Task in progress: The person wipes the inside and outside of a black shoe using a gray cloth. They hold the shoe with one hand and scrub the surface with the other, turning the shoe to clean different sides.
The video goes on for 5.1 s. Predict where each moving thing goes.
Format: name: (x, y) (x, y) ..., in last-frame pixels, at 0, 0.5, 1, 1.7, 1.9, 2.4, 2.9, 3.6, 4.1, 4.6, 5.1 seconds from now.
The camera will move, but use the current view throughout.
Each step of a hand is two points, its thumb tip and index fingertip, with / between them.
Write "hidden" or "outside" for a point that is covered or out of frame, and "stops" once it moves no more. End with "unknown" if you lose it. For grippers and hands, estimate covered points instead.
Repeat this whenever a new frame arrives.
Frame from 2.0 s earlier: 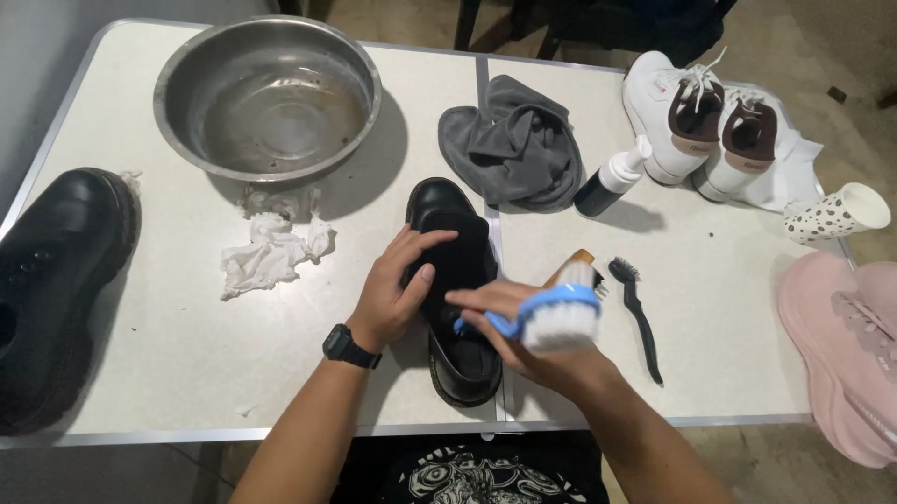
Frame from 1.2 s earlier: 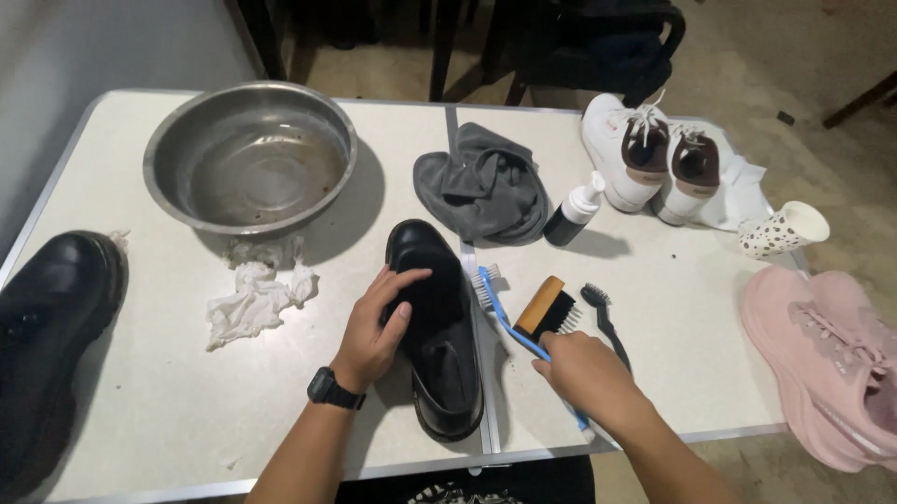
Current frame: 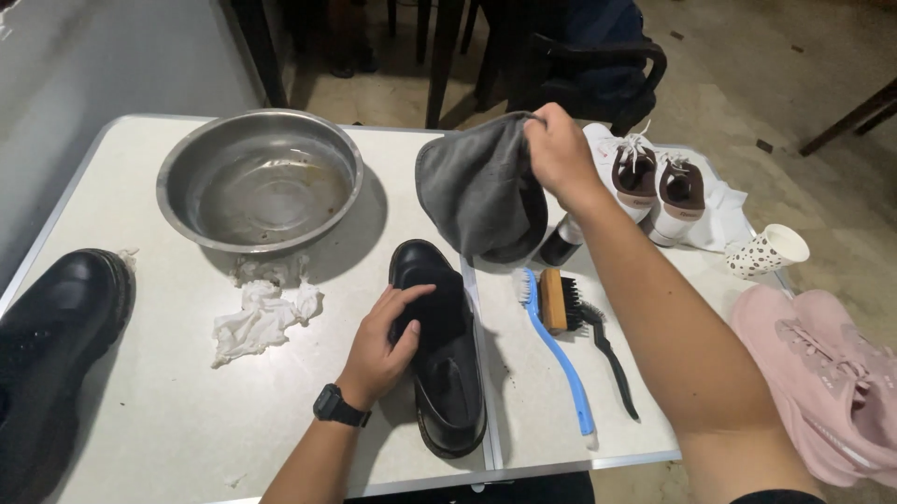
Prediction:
gray cloth: (481, 185) (494, 122) (425, 273) (438, 271) (439, 270) (438, 269) (439, 262) stops
black leather shoe: (439, 346) (438, 347) (441, 387) (443, 399) (444, 398) (451, 418) (450, 420) (427, 418) stops
left hand: (417, 323)/(433, 286) (418, 321)/(431, 289) (417, 323)/(422, 301) (410, 334)/(402, 340) (413, 333)/(409, 340) (409, 337)/(421, 320) (409, 332)/(416, 324) (404, 324)/(407, 334) stops
right hand: (529, 124)/(530, 130) (568, 63)/(563, 68) (471, 416)/(448, 406) (461, 422)/(483, 416) (469, 417)/(476, 408) (455, 397)/(461, 401) (445, 397)/(454, 394) (421, 426)/(423, 413) (426, 393)/(438, 383) (438, 434)/(431, 425) (444, 413)/(433, 436)

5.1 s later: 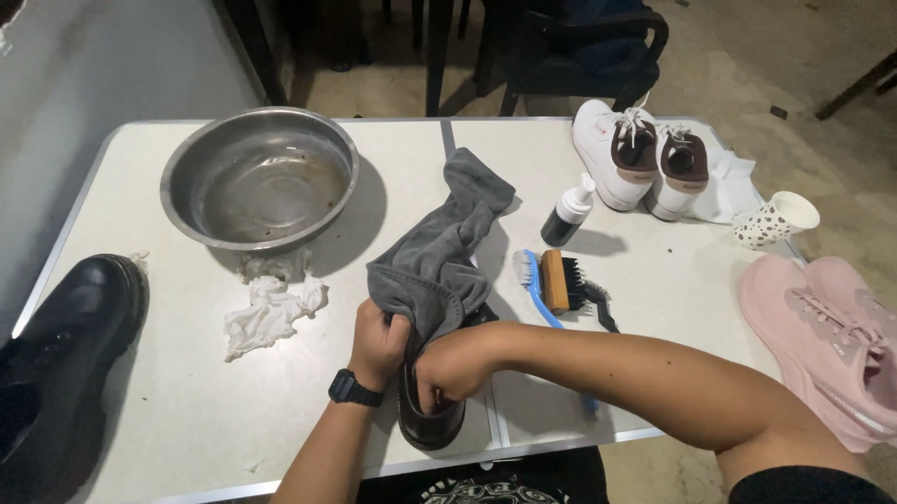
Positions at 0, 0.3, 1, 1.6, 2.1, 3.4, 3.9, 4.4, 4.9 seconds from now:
black leather shoe: (428, 406) (434, 410) (454, 408) (450, 408) (450, 401) (448, 410) stops
right hand: (446, 398)/(436, 421) (451, 390)/(449, 420) (447, 369)/(463, 376) (462, 390)/(461, 388) (447, 367)/(461, 369) (452, 401)/(459, 390) (441, 388)/(449, 381) (454, 382)/(456, 379) (443, 367)/(451, 376)

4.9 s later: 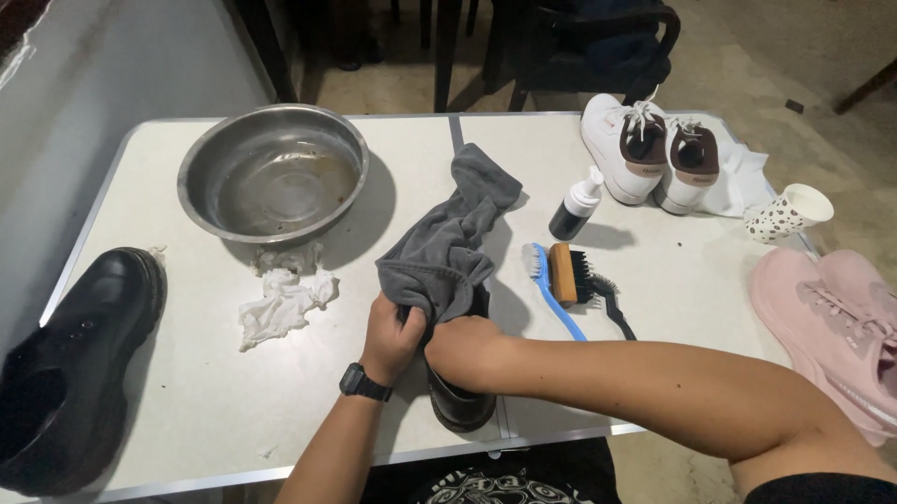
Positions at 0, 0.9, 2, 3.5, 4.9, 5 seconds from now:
right hand: (453, 357)/(461, 365) (465, 392)/(469, 385) (454, 364)/(468, 362) (448, 347)/(459, 354) (463, 387)/(462, 379) (463, 387)/(461, 378)

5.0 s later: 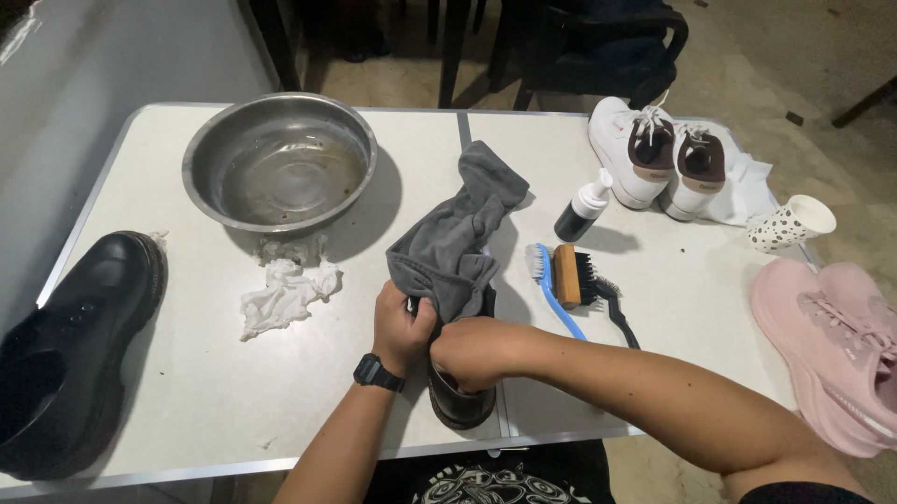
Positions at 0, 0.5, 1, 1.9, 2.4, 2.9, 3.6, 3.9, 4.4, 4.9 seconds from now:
right hand: (466, 384)/(465, 375) (465, 374)/(465, 371) (450, 343)/(458, 352) (457, 370)/(461, 367) (465, 397)/(462, 389) (470, 372)/(471, 377) (447, 345)/(456, 356) (457, 375)/(466, 382) (467, 380)/(464, 381) (468, 376)/(466, 383)

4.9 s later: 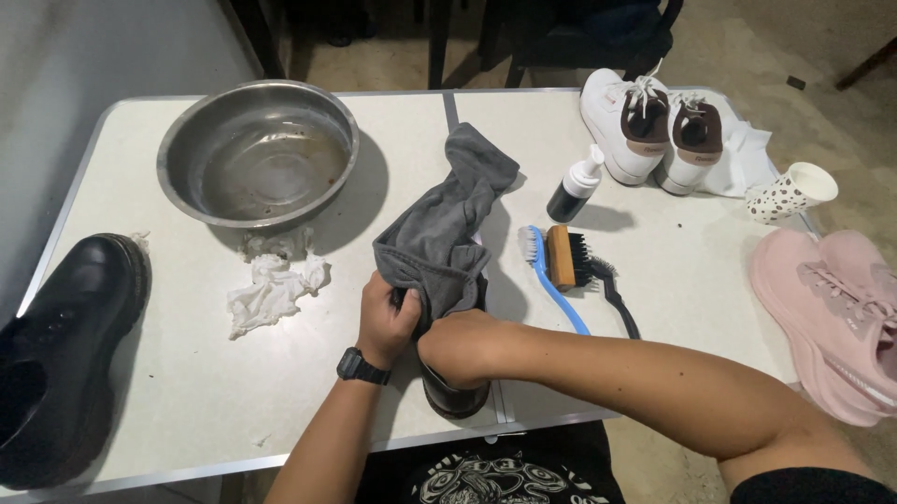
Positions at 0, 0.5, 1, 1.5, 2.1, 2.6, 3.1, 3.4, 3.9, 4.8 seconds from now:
right hand: (461, 364)/(459, 371) (461, 362)/(459, 368) (447, 354)/(450, 362) (443, 350)/(453, 355) (456, 374)/(460, 366) (460, 357)/(468, 362) (453, 337)/(454, 339) (457, 352)/(464, 352) (450, 365)/(466, 353) (446, 345)/(462, 353)

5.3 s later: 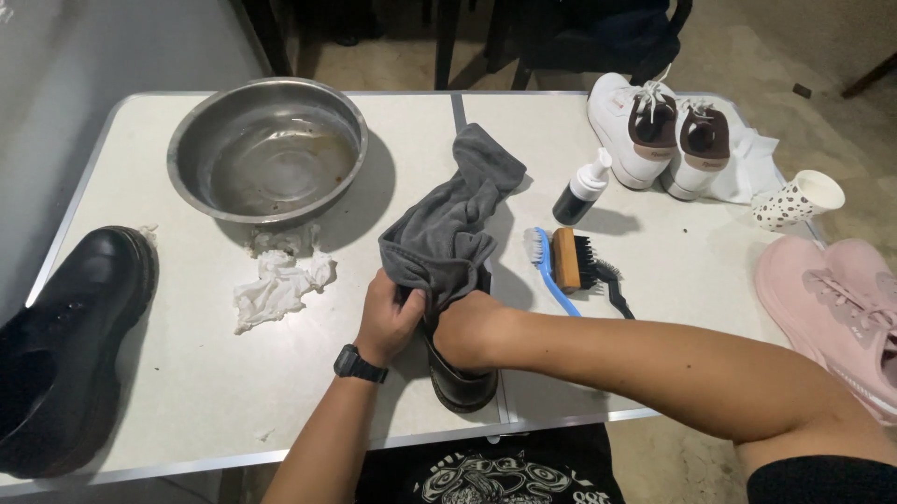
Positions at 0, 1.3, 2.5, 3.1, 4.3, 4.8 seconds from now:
gray cloth: (447, 223) (443, 225) (443, 221) (446, 228) (468, 170) (502, 105)
black leather shoe: (462, 378) (463, 371) (461, 368) (462, 383) (450, 316) (445, 309)
left hand: (420, 288)/(420, 288) (416, 293)/(419, 285) (417, 292)/(419, 284) (420, 291)/(423, 279) (421, 285)/(434, 261) (417, 291)/(416, 247)
right hand: (457, 338)/(470, 346) (457, 340)/(473, 340) (451, 341)/(467, 335) (454, 356)/(468, 361) (517, 133)/(516, 128) outside

